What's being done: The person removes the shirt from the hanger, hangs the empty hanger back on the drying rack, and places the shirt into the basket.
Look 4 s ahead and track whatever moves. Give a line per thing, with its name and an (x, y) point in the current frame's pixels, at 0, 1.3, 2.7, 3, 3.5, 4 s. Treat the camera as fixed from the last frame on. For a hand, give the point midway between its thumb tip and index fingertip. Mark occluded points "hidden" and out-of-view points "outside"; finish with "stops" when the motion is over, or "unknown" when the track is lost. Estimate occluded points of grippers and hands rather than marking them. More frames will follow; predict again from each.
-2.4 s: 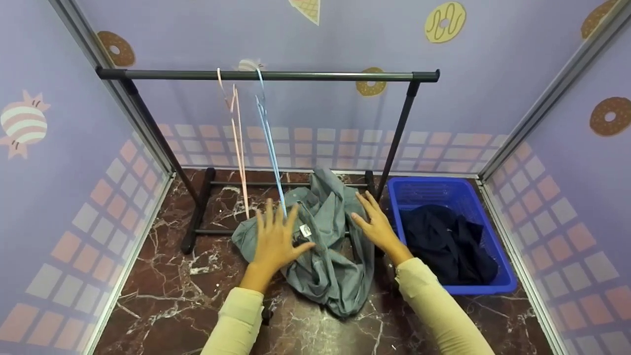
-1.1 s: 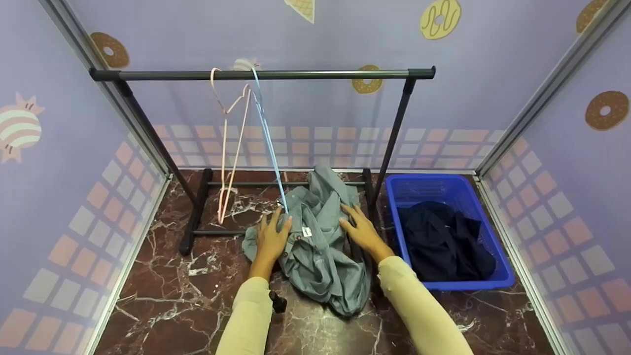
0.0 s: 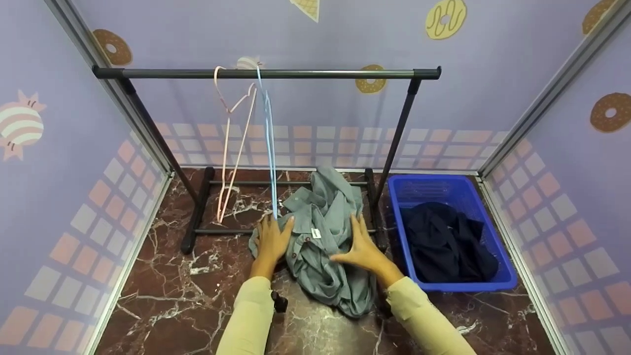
gray-green button shirt: (321, 243) (328, 225) (336, 223) (337, 220) (340, 209) (348, 200)
left hand: (281, 210) (286, 203) (323, 197) (325, 194) (333, 187) (339, 181)
right hand: (338, 230) (359, 203) (341, 202) (344, 198) (351, 187) (360, 181)

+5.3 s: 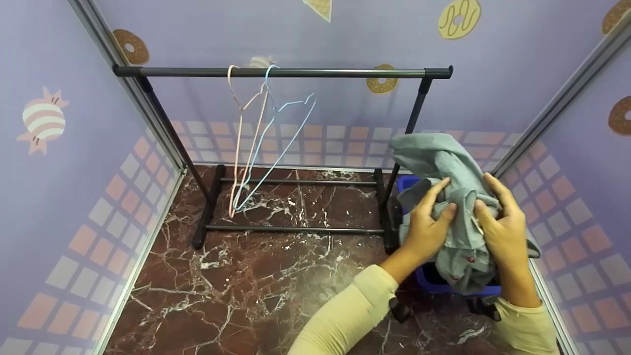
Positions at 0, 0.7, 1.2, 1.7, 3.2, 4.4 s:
gray-green button shirt: (461, 210) (453, 228) (446, 231) (452, 230) stops
left hand: (448, 187) (436, 203) (405, 207) (362, 199) (322, 207) (322, 206)
right hand: (474, 183) (458, 194) (447, 198) (416, 225) (416, 228) (415, 232)

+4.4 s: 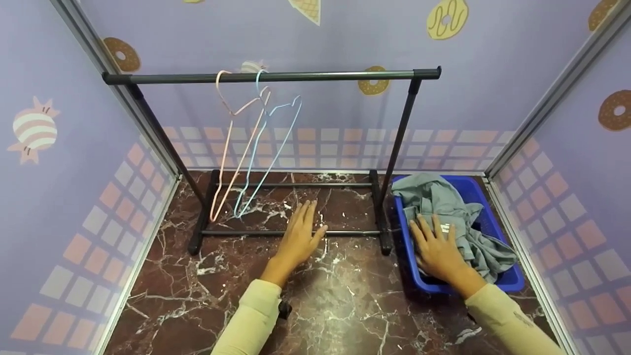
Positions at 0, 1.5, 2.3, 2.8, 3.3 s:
gray-green button shirt: (449, 227) (440, 227) stops
right hand: (411, 233) (447, 234) (419, 184) (396, 184) (403, 195)

